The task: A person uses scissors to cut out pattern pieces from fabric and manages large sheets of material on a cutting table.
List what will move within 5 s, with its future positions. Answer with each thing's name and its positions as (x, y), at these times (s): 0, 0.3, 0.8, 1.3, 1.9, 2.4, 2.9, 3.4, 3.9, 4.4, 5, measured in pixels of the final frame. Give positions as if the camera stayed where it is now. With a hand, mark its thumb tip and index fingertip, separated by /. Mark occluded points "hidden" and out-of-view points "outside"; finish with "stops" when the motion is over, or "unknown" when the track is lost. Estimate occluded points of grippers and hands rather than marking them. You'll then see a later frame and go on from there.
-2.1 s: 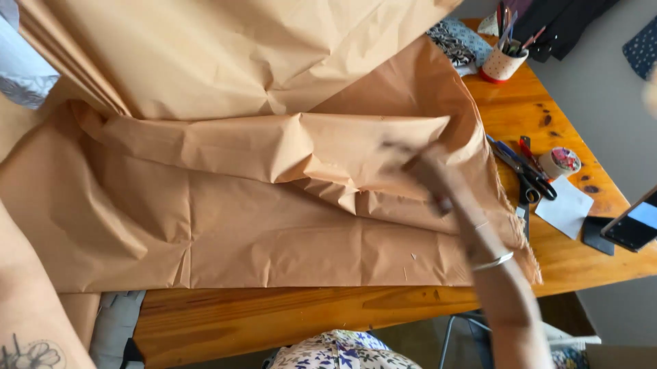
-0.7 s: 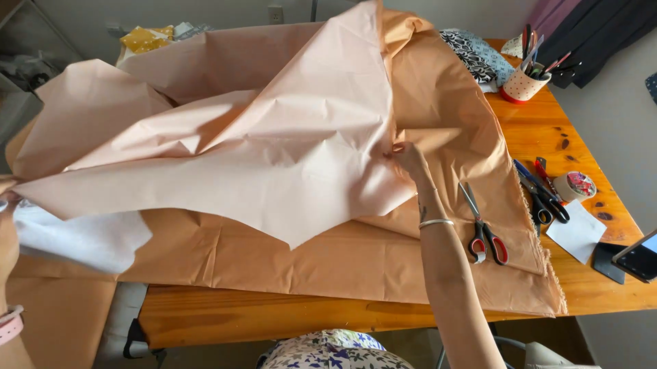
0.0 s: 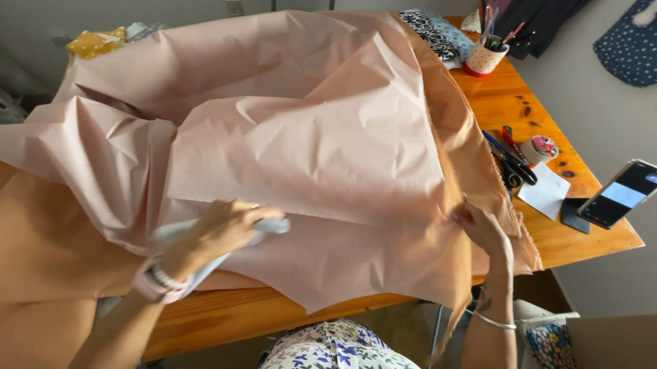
large pink and tan fabric sheet: (267, 164) (248, 161) (257, 153) (264, 149) (250, 132) (284, 131) (297, 135) (280, 145) (265, 128) (267, 125) (256, 138)
red and black handled scissors: (457, 199) (457, 199) (510, 191) (526, 194) stops
gray leaf-print fabric piece with white backing: (216, 251) (318, 230) (303, 149) (272, 104) (309, 132) (336, 244) (250, 171) (246, 212) (308, 186) (299, 186) (363, 226)
left hand: (259, 231)/(277, 220) (356, 193)/(359, 166) (312, 150)/(311, 151) (276, 106)/(270, 105) (334, 110)/(345, 120) (361, 202)/(367, 187) (255, 142)/(243, 95) (230, 180)/(223, 183) (321, 152)/(306, 148) (299, 156)/(287, 160) (353, 167)/(356, 172)
right hand: (451, 217)/(452, 213) (407, 198)/(396, 191) (490, 187)/(504, 176) (386, 249)/(379, 212) (352, 143)/(358, 152) (381, 131)/(385, 137) (435, 149)/(436, 146) (460, 127)/(471, 106) (391, 185)/(389, 166) (432, 157)/(441, 148) (402, 211)/(396, 198)

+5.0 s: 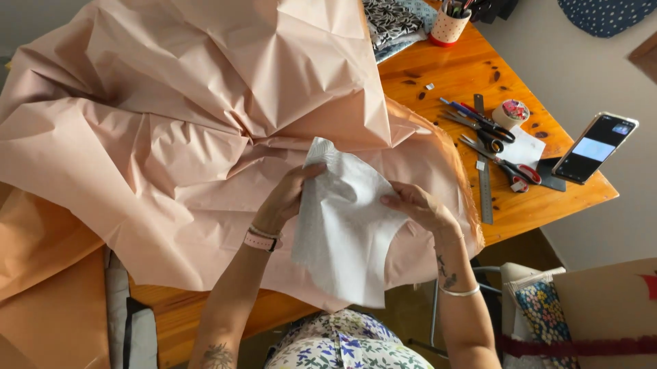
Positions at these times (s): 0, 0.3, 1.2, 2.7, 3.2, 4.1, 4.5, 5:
gray leaf-print fabric piece with white backing: (344, 220) (384, 219) (386, 210) (391, 217) (400, 221) (392, 212) (393, 217) (417, 214)
left hand: (325, 162)/(330, 167) (315, 198)/(306, 181) (318, 199)/(315, 198) (405, 225)/(398, 196) (401, 220)/(394, 194) (331, 219)/(324, 195) (329, 216)/(313, 196) (377, 205)/(373, 196)
right hand: (380, 200)/(373, 188) (424, 193)/(436, 183) (440, 200)/(446, 183) (449, 203)/(452, 171) (406, 208)/(406, 186) (446, 203)/(448, 182) (449, 207)/(451, 193) (395, 202)/(404, 187)

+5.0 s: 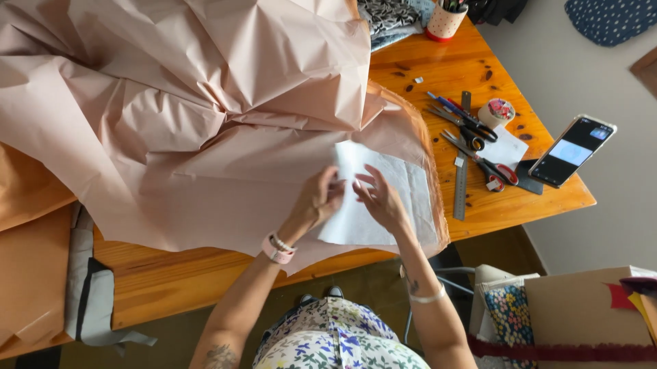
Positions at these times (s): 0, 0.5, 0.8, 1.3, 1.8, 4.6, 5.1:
gray leaf-print fabric piece with white backing: (378, 197) (365, 173) (359, 201) (361, 201) (360, 200) (347, 199) (347, 199)
cream patterned pyramid fabric weight: hidden hidden hidden hidden hidden outside (374, 142)
left hand: (339, 184)/(337, 175) (315, 175)/(323, 174) (299, 184)/(294, 189) (296, 191)/(287, 193) (295, 190)/(287, 193) (370, 182)/(373, 150) (378, 200)/(378, 172)
right hand: (356, 182)/(369, 169) (418, 151)/(417, 142) (418, 190)/(424, 193) (421, 189)/(427, 192) (421, 189)/(429, 193) outside (387, 131)/(373, 131)

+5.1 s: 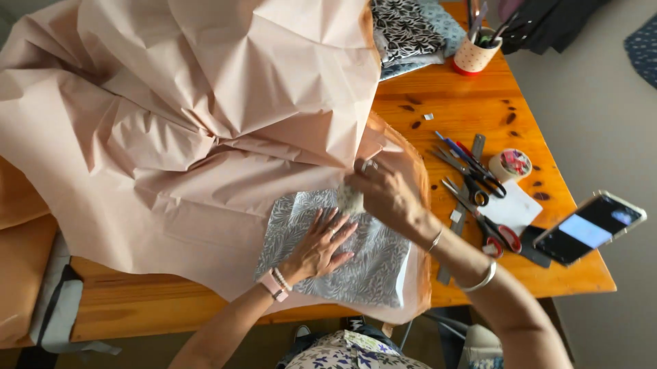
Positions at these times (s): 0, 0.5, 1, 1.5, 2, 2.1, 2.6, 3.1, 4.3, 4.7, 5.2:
red and black handled scissors: (483, 219) (483, 219) (483, 219) (483, 219) (475, 213) (475, 213) (481, 218) outside outside (408, 366) (409, 353)
cream patterned pyramid fabric weight: (350, 198) (334, 218) stops
left hand: (353, 254)/(358, 224) (338, 242)/(330, 251) (298, 228)/(289, 204) (269, 193)/(251, 174) (388, 310)/(410, 296) (391, 311)/(411, 294) (396, 310)/(413, 293) (397, 313)/(412, 292) (394, 310)/(412, 292) stops
right hand: (366, 188)/(349, 187) (361, 225)/(374, 199) (397, 270)/(408, 246) (404, 269)/(410, 249) (484, 244)/(486, 227) (493, 248)/(494, 227) (490, 244)/(499, 240) outside outside outside (406, 365)/outside

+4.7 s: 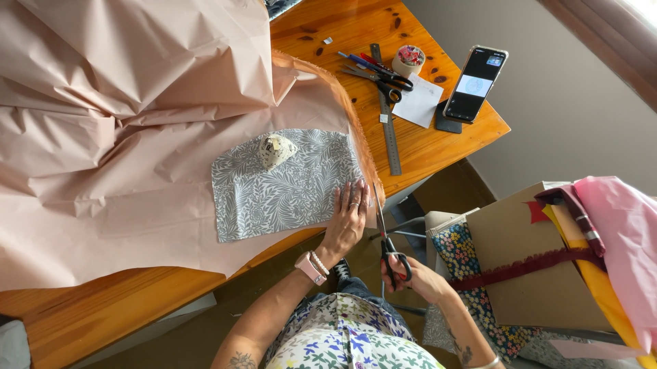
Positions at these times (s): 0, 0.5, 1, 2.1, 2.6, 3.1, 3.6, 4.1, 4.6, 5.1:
red and black handled scissors: (386, 241) (382, 231) (384, 232) (378, 214) (376, 201) (372, 195) (369, 186) (366, 180) (363, 172) (379, 159)
left hand: (360, 210)/(368, 187) (359, 211)/(370, 186) (375, 240)/(363, 190) (361, 175)/(357, 150) (357, 172)/(358, 149) (352, 170)/(355, 151) (348, 165)/(353, 149) (349, 164)/(354, 145) (348, 166)/(353, 145) (354, 161)/(355, 143)
right hand: (389, 257)/(385, 275) (384, 240)/(380, 264) (384, 248)/(385, 267) (373, 228)/(375, 244) (371, 214)/(374, 231) (365, 207)/(373, 225) (365, 197)/(369, 215) (362, 191)/(366, 209) (359, 184)/(364, 202) (386, 171)/(393, 187)

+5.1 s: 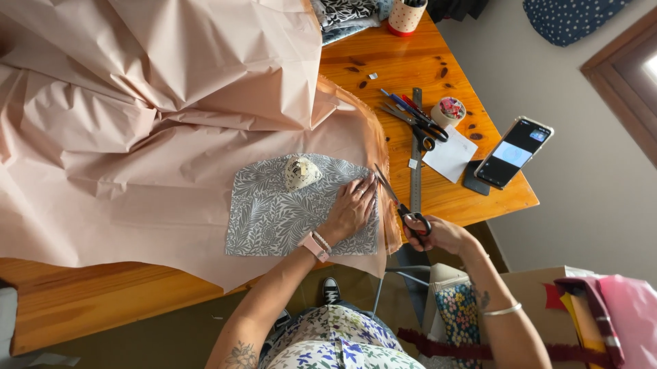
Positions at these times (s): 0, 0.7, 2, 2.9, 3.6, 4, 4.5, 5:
red and black handled scissors: (400, 208) (407, 187) (413, 183) (396, 173) (397, 172) (398, 172) (396, 172) (392, 169)
left hand: (373, 200)/(378, 183) (378, 201)/(382, 177) (392, 183)/(372, 178) (378, 179)/(374, 178) (377, 180)/(375, 180) (380, 183)/(372, 180) (378, 185)/(374, 182) (377, 188)/(374, 180)
right hand: (404, 219)/(407, 237) (417, 199)/(426, 210) (424, 197)/(433, 202) (406, 184)/(416, 192) (409, 185)/(418, 190) (412, 183)/(421, 189) (406, 185)/(415, 191) (403, 183)/(413, 186)

